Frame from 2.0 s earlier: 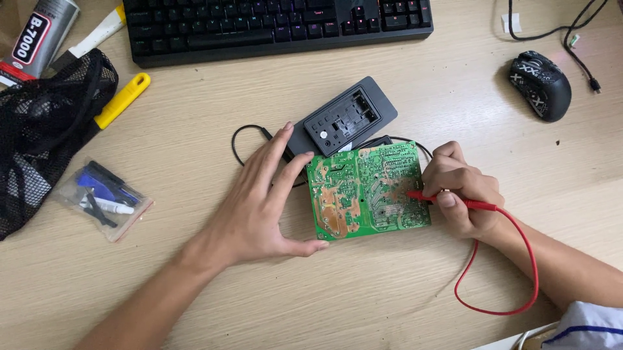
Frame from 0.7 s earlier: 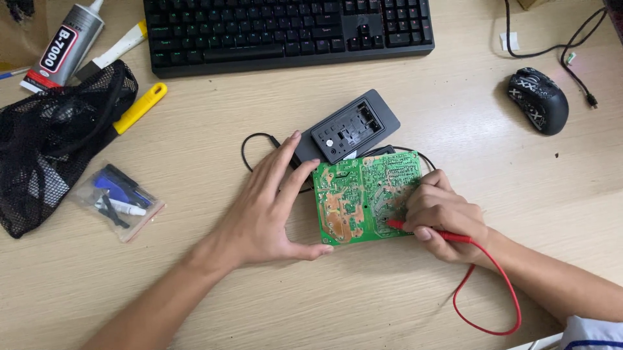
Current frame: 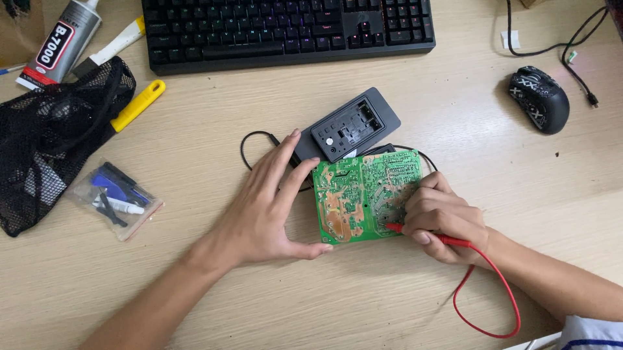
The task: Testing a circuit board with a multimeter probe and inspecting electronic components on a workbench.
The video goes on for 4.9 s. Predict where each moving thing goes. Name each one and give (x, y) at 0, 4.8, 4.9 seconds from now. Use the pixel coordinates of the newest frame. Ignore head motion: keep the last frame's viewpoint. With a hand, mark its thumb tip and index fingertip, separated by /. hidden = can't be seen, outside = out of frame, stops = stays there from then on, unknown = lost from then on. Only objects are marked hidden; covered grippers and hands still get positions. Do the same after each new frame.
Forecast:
red multimeter probe: (432, 236) hidden (408, 217)
left hand: (330, 249)/(316, 160) outside outside

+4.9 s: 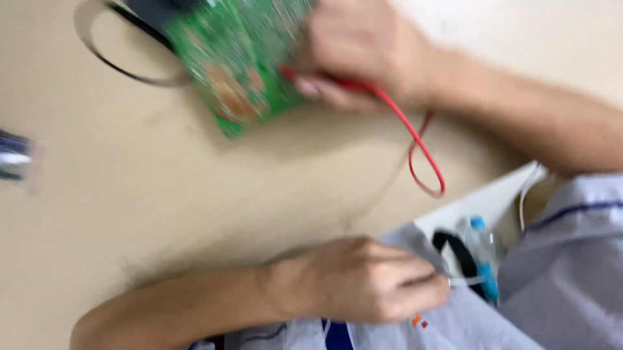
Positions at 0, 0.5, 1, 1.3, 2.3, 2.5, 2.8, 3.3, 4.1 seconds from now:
red multimeter probe: (333, 81) (324, 95) (289, 74) (256, 69) (247, 71) (236, 68) (240, 72) (243, 78) (246, 75)
left hand: (430, 278)/(425, 290) (382, 268)/(386, 261) (280, 84)/(247, 77) (253, 64)/(237, 76) (255, 72)/(252, 62) (251, 66)/(244, 57) (252, 67)/(247, 59) (256, 72)/(256, 58) (260, 73)/(260, 51)
right hand: (298, 79)/(293, 71) (300, 114)/(295, 99) (278, 92)/(287, 80) (361, 0)/outside outside outside outside outside outside

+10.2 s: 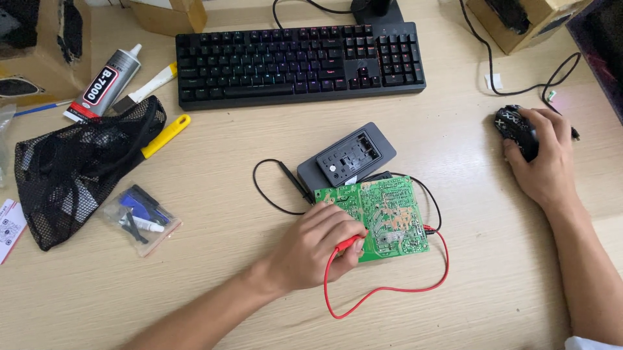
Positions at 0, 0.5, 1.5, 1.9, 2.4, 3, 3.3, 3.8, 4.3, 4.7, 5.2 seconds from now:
red multimeter probe: (349, 242) (379, 228) (417, 203) (436, 186) (415, 164) (419, 191) (412, 198) (417, 199) (421, 190) (430, 186) (434, 190)
black plastic module with small circuit board: (349, 157) (349, 157) (349, 157) (355, 156) (337, 145) (364, 204) (365, 213) (367, 214) (373, 211) (382, 201) (381, 202)
left hand: (361, 239)/(361, 236) (387, 230)/(382, 219) (335, 195)/(326, 148) (351, 179)/(340, 144) (329, 158)/(328, 136) (341, 203)/(355, 183) (345, 206)/(361, 188) (341, 206)/(362, 189) (342, 204)/(360, 184) (347, 196)/(355, 173) (355, 220)/(366, 193)
right hand: (510, 144)/(523, 111) (438, 232)/(434, 186) (399, 202)/(389, 206) (420, 185)/(402, 178) (403, 172)/(392, 149) (391, 225)/(395, 180) (383, 238)/(388, 185) (385, 239)/(390, 188) (388, 234)/(397, 185) (399, 228)/(409, 175) (401, 213)/(410, 183)

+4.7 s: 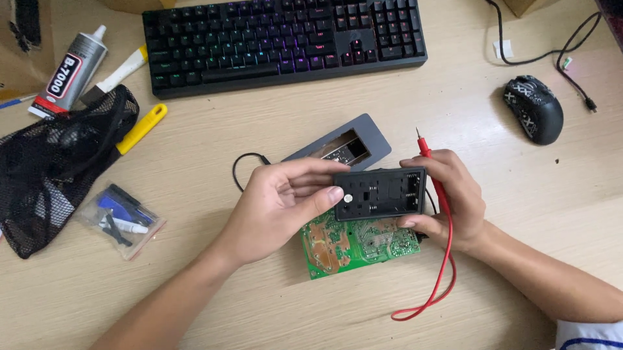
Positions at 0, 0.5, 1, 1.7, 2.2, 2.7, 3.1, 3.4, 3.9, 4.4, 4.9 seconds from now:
red multimeter probe: (433, 173) (437, 177) (416, 181) (441, 174) (434, 189) (430, 192) (429, 192) (428, 186) (423, 169) (424, 174) (429, 167)
black plastic module with small circuit board: (380, 193) (379, 195) (378, 204) (375, 191) (373, 202) (371, 204) (371, 203) (371, 200) (389, 219) (389, 225) (392, 214)
left hand: (340, 192)/(349, 164) (349, 217)/(360, 189) (352, 227)/(373, 206) (359, 215)/(357, 180) (359, 212)/(357, 200) (357, 205)/(357, 195) (356, 204)/(358, 195) (355, 205)/(356, 203) (367, 259)/(377, 218) (372, 266)/(376, 226) (380, 229)/(387, 224)
right hand: (399, 221)/(410, 161) (401, 203)/(411, 171) (408, 227)/(392, 173) (390, 218)/(416, 164) (386, 232)/(410, 179) (382, 233)/(403, 182) (382, 233)/(402, 182) (383, 229)/(403, 173) (426, 198)/(394, 157) (424, 205)/(394, 165) (432, 193)/(399, 159)

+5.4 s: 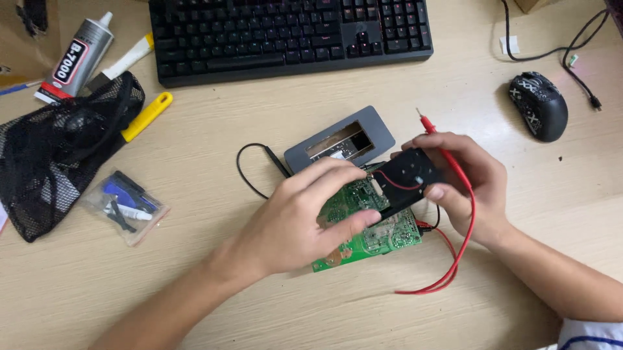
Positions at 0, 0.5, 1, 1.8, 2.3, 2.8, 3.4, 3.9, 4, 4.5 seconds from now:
red multimeter probe: (446, 153) (446, 166) (448, 172) (439, 184) (439, 187) (437, 189) (432, 171) (425, 173) (423, 175) (423, 169)
black plastic module with small circuit board: (387, 188) (383, 188) (385, 183) (377, 187) (378, 187) (378, 188) (398, 204) (392, 206) (392, 207) (379, 200)
left hand: (372, 217)/(365, 177) (362, 196)/(363, 178) (367, 201)/(365, 179) (363, 193)/(358, 187) (362, 195)/(360, 185) (363, 194)/(361, 190) (379, 235)/(386, 210) (376, 236)/(381, 213) (374, 238)/(379, 215) (374, 246)/(369, 204)
right hand: (428, 189)/(421, 142) (408, 220)/(420, 157) (406, 217)/(428, 154) (394, 220)/(419, 166) (392, 220)/(420, 167) (391, 221)/(419, 170) (415, 191)/(403, 164) (409, 193)/(396, 166) (406, 195)/(393, 169) (408, 197)/(396, 154)

